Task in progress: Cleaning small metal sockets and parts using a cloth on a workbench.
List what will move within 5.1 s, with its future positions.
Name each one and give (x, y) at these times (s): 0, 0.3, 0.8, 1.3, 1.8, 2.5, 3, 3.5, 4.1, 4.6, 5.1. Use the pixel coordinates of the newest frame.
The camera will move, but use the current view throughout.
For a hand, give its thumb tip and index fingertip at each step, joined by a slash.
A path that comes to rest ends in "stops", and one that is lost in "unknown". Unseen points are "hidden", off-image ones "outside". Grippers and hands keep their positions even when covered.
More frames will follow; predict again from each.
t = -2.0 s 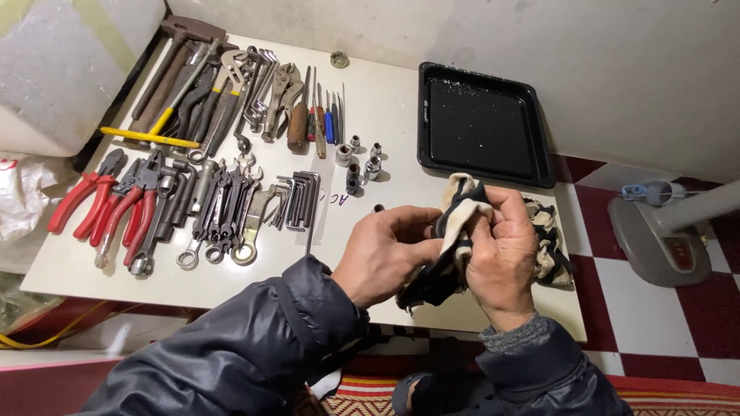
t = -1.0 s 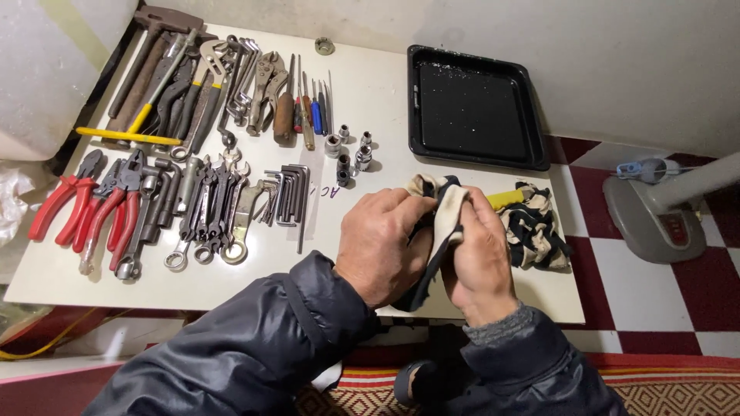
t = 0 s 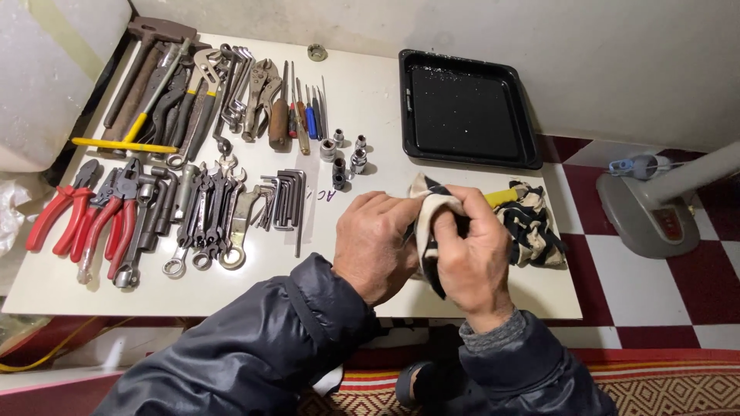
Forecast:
black and cream striped cloth: (434, 225) (456, 238) (439, 228) (436, 236) (451, 236) (440, 230) (453, 234) (441, 242) (434, 248) (436, 247) (433, 306)
dark round metal part: hidden (441, 214) hidden hidden hidden hidden hidden (436, 209) (434, 213) (424, 227) (426, 224)
left hand: (422, 229)/(427, 207) (436, 225)/(439, 206) (423, 217)/(432, 206) (423, 221)/(431, 199) (440, 223)/(441, 204) (427, 223)/(437, 203) (437, 223)/(447, 207) (440, 205)/(440, 205) (434, 215)/(435, 215) (430, 210)/(438, 214) (438, 235)/(436, 203)
right hand: (444, 200)/(432, 198) (469, 200)/(452, 202) (453, 197)/(432, 197) (457, 200)/(437, 193) (467, 195)/(439, 189) (458, 203)/(439, 187) (480, 201)/(450, 188) (444, 217)/(445, 193) (436, 224)/(451, 194) (442, 230)/(442, 216) (448, 242)/(439, 233)

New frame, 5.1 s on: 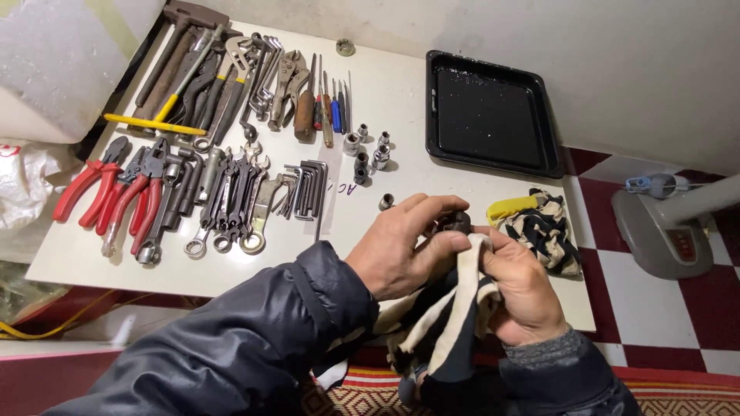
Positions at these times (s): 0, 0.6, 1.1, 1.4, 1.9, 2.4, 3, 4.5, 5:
black and cream striped cloth: (451, 306) (456, 253) (464, 265) (467, 243) (461, 240) (456, 251) (464, 292) (455, 300) (483, 266)
dark round metal part: (454, 223) (441, 229) (454, 211) (443, 223) (433, 219) (441, 231) (455, 234) (447, 236) (425, 206)
left hand: (467, 234)/(464, 203) (449, 195)/(451, 231) (467, 228)/(455, 195) (452, 189)/(448, 210) (439, 192)/(447, 215) (456, 203)/(457, 226) (471, 248)/(461, 212) (466, 253)/(449, 231) (445, 232)/(429, 191)
right hand: (471, 243)/(462, 234) (464, 241)/(463, 221) (491, 227)/(491, 209) (489, 225)/(483, 207) (481, 231)/(474, 207) (474, 241)/(458, 220) (455, 242)/(465, 238) (457, 250)/(459, 245) (485, 248)/(486, 226)

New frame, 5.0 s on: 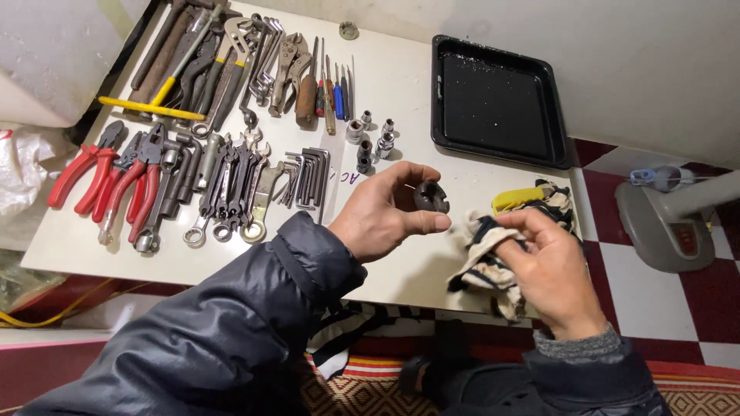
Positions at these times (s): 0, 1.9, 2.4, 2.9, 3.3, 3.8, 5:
black and cream striped cloth: (489, 260) hidden hidden hidden (488, 275) (493, 272) (466, 268)
dark round metal part: (431, 198) (337, 18) (336, 30) stops
left hand: (451, 225)/(435, 182) (332, 38)/(329, 23) (323, 30)/(315, 10) (376, 71)/(369, 64) (371, 175)/(364, 177) (376, 265)/(371, 247) (380, 165)/(373, 149)
right hand: (491, 241)/(492, 219) (476, 296)/(475, 281) unknown

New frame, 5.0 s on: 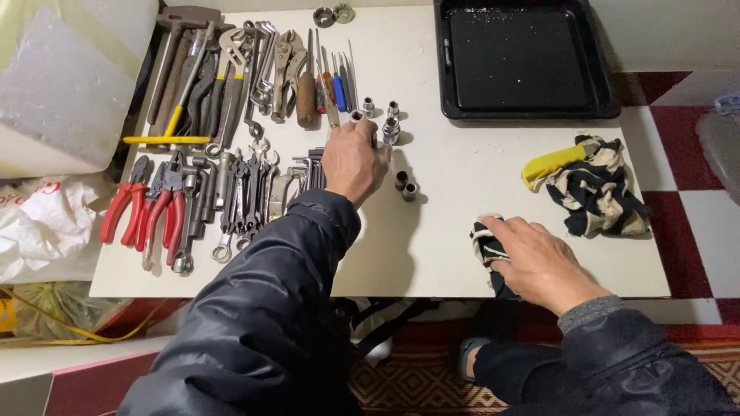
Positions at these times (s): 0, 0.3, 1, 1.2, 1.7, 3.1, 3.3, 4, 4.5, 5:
black and cream striped cloth: (490, 248) (501, 245) (498, 176) (498, 187) (489, 209) (487, 213) (484, 204) (502, 200) (492, 200) (532, 186)
large chrome socket: (391, 131) (394, 126) hidden hidden hidden hidden (449, 208) (456, 178) (463, 182) (470, 187)
left hand: (384, 152)/(374, 137) (392, 138)/(385, 124) (470, 169)/(470, 172) (477, 176)/(478, 190) (472, 165)/(466, 181) (469, 180)/(465, 175) (454, 172)/(453, 201) (473, 188)/(470, 193) (470, 181)/(481, 194) (465, 181)/(473, 183)
right hand: (497, 266)/(486, 224) (513, 250)/(494, 218) (496, 198)/(506, 156) (489, 193)/(504, 164) (491, 188)/(489, 176) (480, 204)/(482, 189) (467, 232)/(483, 175) (484, 209)/(502, 169) (456, 214)/(473, 184) (543, 162)/(538, 130)

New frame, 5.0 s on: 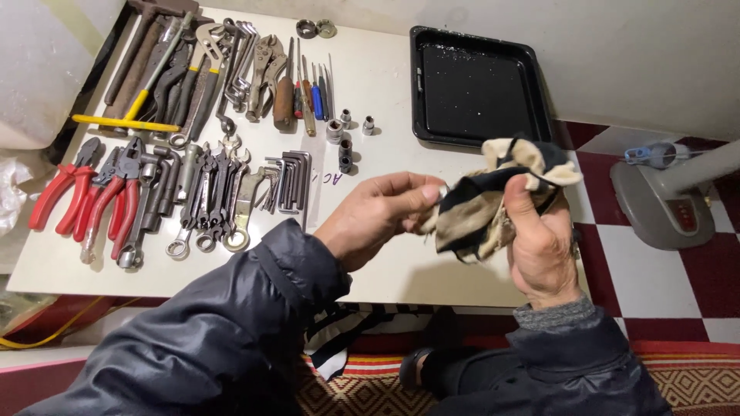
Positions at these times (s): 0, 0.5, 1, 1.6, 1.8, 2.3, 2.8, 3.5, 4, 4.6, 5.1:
black and cream striped cloth: (495, 196) (442, 226) (458, 233) (463, 245) (467, 241) (467, 242) (474, 220) (463, 237) (474, 236) (467, 237) (472, 233)
large chrome socket: (442, 194) (435, 200) (427, 205) (427, 212) (428, 217) (429, 213) (422, 196) (424, 204) (425, 210) stops
left hand: (438, 188)/(443, 192) (425, 176)/(421, 210) (433, 217)/(429, 188) (430, 221)/(424, 211) (432, 228)/(418, 217) (432, 222)/(420, 214) (407, 174)/(411, 202) (427, 199)/(410, 217) (436, 218)/(420, 209) (422, 235)/(430, 222) (433, 239)/(436, 221)
right hand: (507, 175)/(501, 150) (430, 237)/(443, 196) (444, 216)/(441, 187) (458, 240)/(459, 205) (465, 230)/(451, 203) (458, 227)/(442, 210) (458, 238)/(468, 179) (448, 230)/(457, 202) (462, 225)/(474, 201) (464, 215)/(467, 190) (461, 221)/(465, 188)

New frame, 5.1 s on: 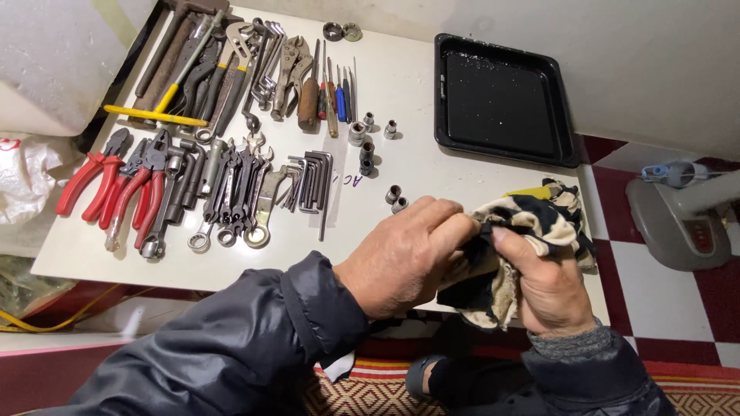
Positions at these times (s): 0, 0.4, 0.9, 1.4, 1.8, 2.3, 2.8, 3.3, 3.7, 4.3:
black and cream striped cloth: (499, 248) (501, 252) (500, 247) (507, 250) (501, 245) (529, 225) (492, 234) (489, 232) (472, 243) (450, 233)
large chrome socket: (450, 226) (448, 227) (451, 220) (449, 220) (451, 217) (448, 208) (454, 215) hidden hidden hidden
left hand: (461, 252)/(465, 234) (464, 234)/(453, 227) (458, 241)/(453, 205) (459, 225)/(455, 216) (465, 232)/(452, 211) (450, 204)/(462, 192) (464, 225)/(455, 214) (456, 214)/(463, 215) (454, 203)/(464, 221) (447, 193)/(449, 219)
right hand: (489, 235)/(494, 202) (487, 239)/(497, 214) (490, 233)/(504, 201) (493, 242)/(502, 214) (486, 238)/(497, 207) (532, 215)/(523, 183) (483, 210)/(491, 187) (483, 210)/(494, 175) (440, 238)/(470, 212) (417, 289)/(457, 186)

